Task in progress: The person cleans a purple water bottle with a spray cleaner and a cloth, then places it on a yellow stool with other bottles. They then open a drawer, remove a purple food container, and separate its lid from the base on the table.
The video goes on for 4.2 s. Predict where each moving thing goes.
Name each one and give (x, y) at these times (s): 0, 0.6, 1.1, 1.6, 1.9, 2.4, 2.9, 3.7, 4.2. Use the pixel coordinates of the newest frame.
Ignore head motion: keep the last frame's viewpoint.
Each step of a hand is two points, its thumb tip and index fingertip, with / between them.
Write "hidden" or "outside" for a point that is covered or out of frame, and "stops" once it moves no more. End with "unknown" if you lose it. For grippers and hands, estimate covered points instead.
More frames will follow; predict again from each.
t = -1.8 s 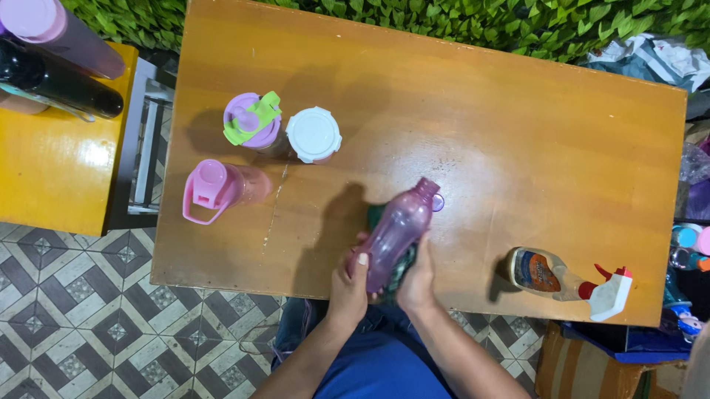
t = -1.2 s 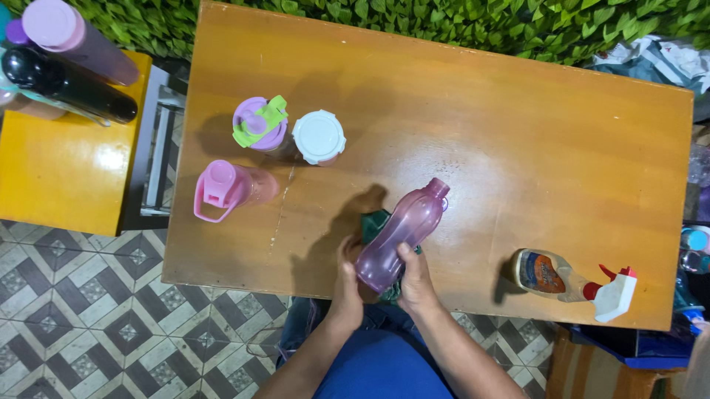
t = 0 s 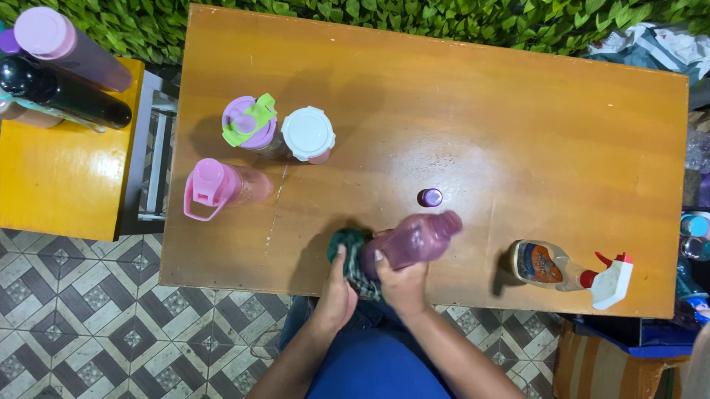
translucent purple water bottle: (408, 244) (383, 259) (411, 239) (371, 251) (351, 244) (354, 269) (357, 269) (342, 298) (360, 265)
green checked cloth: (353, 262) (352, 276) (332, 256) (344, 230) (376, 250) (390, 251) (408, 268) (408, 278) (405, 257)
left hand: (339, 249)/(364, 243) (339, 249)/(367, 246) (322, 240)/(342, 241) (352, 239)/(342, 218) (372, 258)/(356, 226) (360, 284)/(344, 244) (361, 285)/(351, 243) (355, 315)/(366, 302) (361, 288)/(343, 256)
right hand: (378, 251)/(390, 234) (357, 267)/(361, 249) (386, 252)/(387, 237) (354, 281)/(370, 235) (361, 283)/(363, 244) (404, 264)/(392, 235) (403, 260)/(398, 249) (394, 283)/(390, 271) (392, 246)/(393, 241)

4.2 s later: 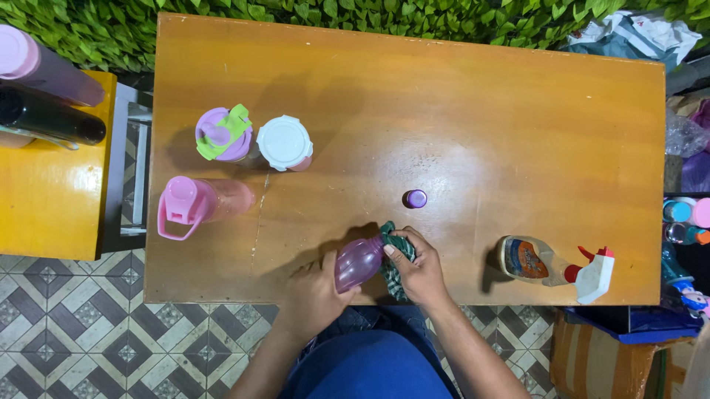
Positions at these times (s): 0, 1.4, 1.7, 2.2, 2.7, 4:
translucent purple water bottle: (353, 267) (354, 238) (360, 266) (369, 298) (372, 262) (379, 271)
green checked cloth: (397, 257) (359, 259) (382, 232) (367, 265) (381, 255) (389, 297)
left hand: (355, 290)/(336, 259) (360, 276)/(351, 255) (371, 289)/(345, 262) (374, 302)/(385, 306) (379, 292)/(344, 257) (370, 296)/(380, 282)
right hand: (384, 247)/(385, 241) (357, 289)/(336, 265) (379, 233)/(377, 215) (400, 268)/(368, 247) (386, 234)/(386, 222) (420, 241)/(375, 242)

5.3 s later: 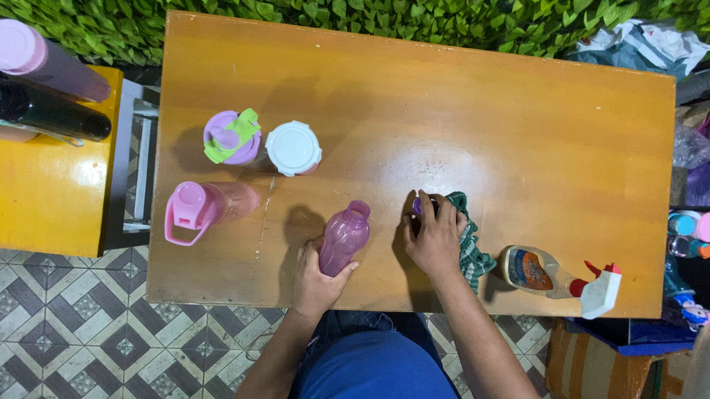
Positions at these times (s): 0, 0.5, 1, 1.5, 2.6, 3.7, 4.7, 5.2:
translucent purple water bottle: (343, 241) (348, 243) (356, 243) (364, 243) (356, 251) (357, 254) (349, 257) (310, 221)
small purple bottle cap: (420, 206) (411, 210) (395, 217) (402, 221) (418, 238) (414, 250) (403, 255) (310, 225)
left hand: (355, 265)/(326, 241) (353, 265)/(323, 240) (359, 266)/(331, 241) (358, 267)/(336, 237) (334, 270)/(318, 235) (330, 264)/(320, 239) (315, 257)/(323, 241) (286, 255)/(283, 242)
right hand: (407, 219)/(423, 192) (411, 219)/(413, 195) (397, 229)/(393, 201) (401, 229)/(399, 207) (413, 235)/(408, 234) (415, 247)/(413, 246) (376, 284)/(376, 259) (310, 241)/(337, 205)

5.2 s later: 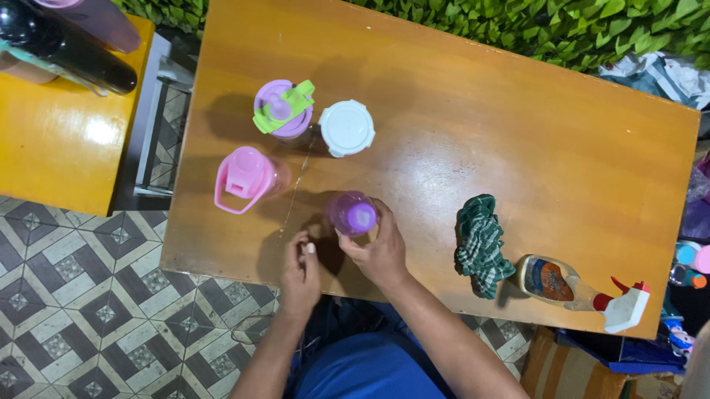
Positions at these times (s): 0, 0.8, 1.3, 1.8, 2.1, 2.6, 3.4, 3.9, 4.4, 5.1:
translucent purple water bottle: (349, 213) (323, 194) (323, 194) (323, 194) (323, 194) (323, 194) (323, 194) (323, 194) (309, 209) (233, 253)
small purple bottle cap: (359, 217) (323, 196) (323, 196) (323, 196) (323, 196) (323, 196) (323, 196) (323, 196) (303, 219) (211, 275)
pink bottle with loop-handle lid: (251, 176) (251, 176) (251, 176) (251, 176) (251, 176) (251, 176) (251, 176) (251, 176) (236, 201) (103, 294)
left hand: (311, 246)/(308, 232) (293, 246)/(280, 226) (310, 247)/(280, 224) (313, 257)/(278, 230) (311, 260)/(274, 228) (288, 270)/(260, 232) (288, 277)/(266, 239) (273, 249)/(234, 213) (268, 210)/(225, 169) (164, 286)/(102, 268)
right hand: (340, 234)/(373, 200) (384, 262)/(398, 231) (397, 260)/(415, 231) (386, 259)/(406, 228) (361, 254)/(388, 223) (327, 254)/(346, 229) (322, 258)/(342, 234) (324, 253)/(356, 224) (304, 219)/(327, 197) (245, 269)/(265, 228)

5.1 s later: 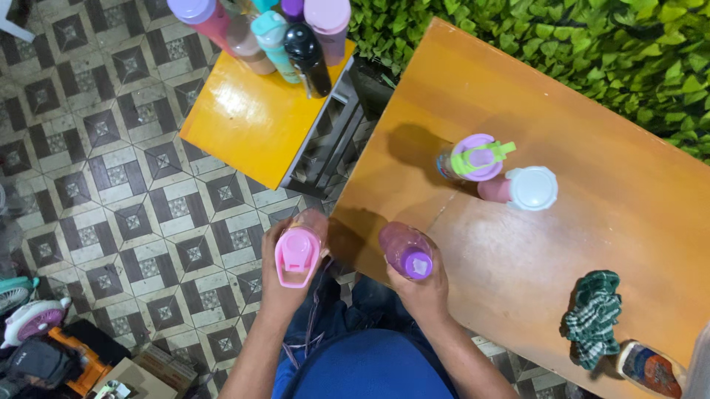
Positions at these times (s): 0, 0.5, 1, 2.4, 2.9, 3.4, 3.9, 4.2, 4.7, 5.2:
translucent purple water bottle: (404, 248) (313, 238) (223, 245) (250, 165) (242, 149) (209, 98) (219, 58) (224, 57) (230, 63) (231, 64)
small purple bottle cap: (417, 265) (310, 253) (198, 258) (229, 161) (217, 142) (178, 82) (192, 34) (198, 32) (205, 39) (208, 42)
pink bottle with loop-handle lid: (301, 246) (205, 245) (124, 257) (135, 192) (134, 134) (127, 61) (165, 35) (172, 31) (177, 31) (179, 32)
left hand: (324, 253)/(288, 222) (249, 255)/(212, 222) (178, 266)/(129, 231) (187, 207)/(151, 180) (175, 159)/(122, 117) (173, 98)/(157, 61) (200, 70)/(187, 31) (206, 71)/(194, 31) (209, 73)/(198, 30) (208, 75)/(200, 34)
right hand: (388, 262)/(417, 233) (312, 251)/(346, 218) (238, 257)/(264, 224) (257, 185)/(278, 158) (249, 173)/(279, 146) (219, 125)/(236, 102) (223, 81)/(255, 73) (227, 79)/(259, 72) (229, 85)/(265, 76) (229, 86)/(266, 77)

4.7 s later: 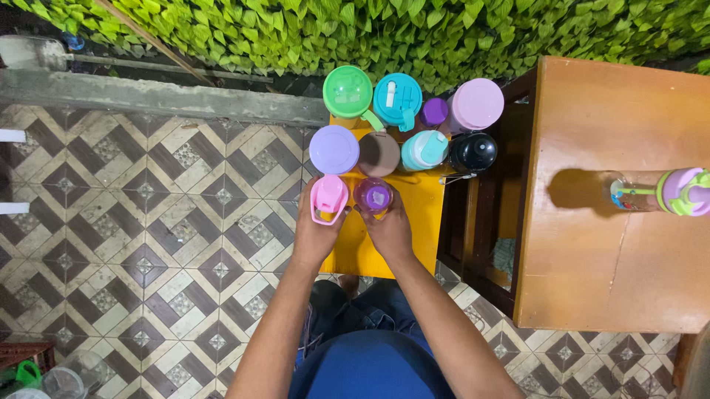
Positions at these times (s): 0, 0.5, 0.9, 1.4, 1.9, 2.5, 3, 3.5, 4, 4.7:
translucent purple water bottle: (373, 196) (369, 195) (358, 200) stops
small purple bottle cap: (377, 196) (373, 196) (363, 202) stops
left hand: (348, 211)/(321, 178) (345, 212)/(322, 179) (341, 216)/(317, 182) (299, 294)/(264, 264) (351, 327)/(313, 296) (419, 379)/(379, 361) outside outside/(354, 398) (434, 395)/(397, 375) (577, 337)/(556, 328)
right hand: (357, 209)/(384, 184) (355, 209)/(381, 184) (364, 217)/(393, 188) (456, 292)/(503, 266) (503, 317)/(556, 288) (544, 323)/(580, 285) (534, 329)/(554, 307) (523, 342)/(551, 318) (551, 339)/(594, 305) (656, 295)/(675, 276)

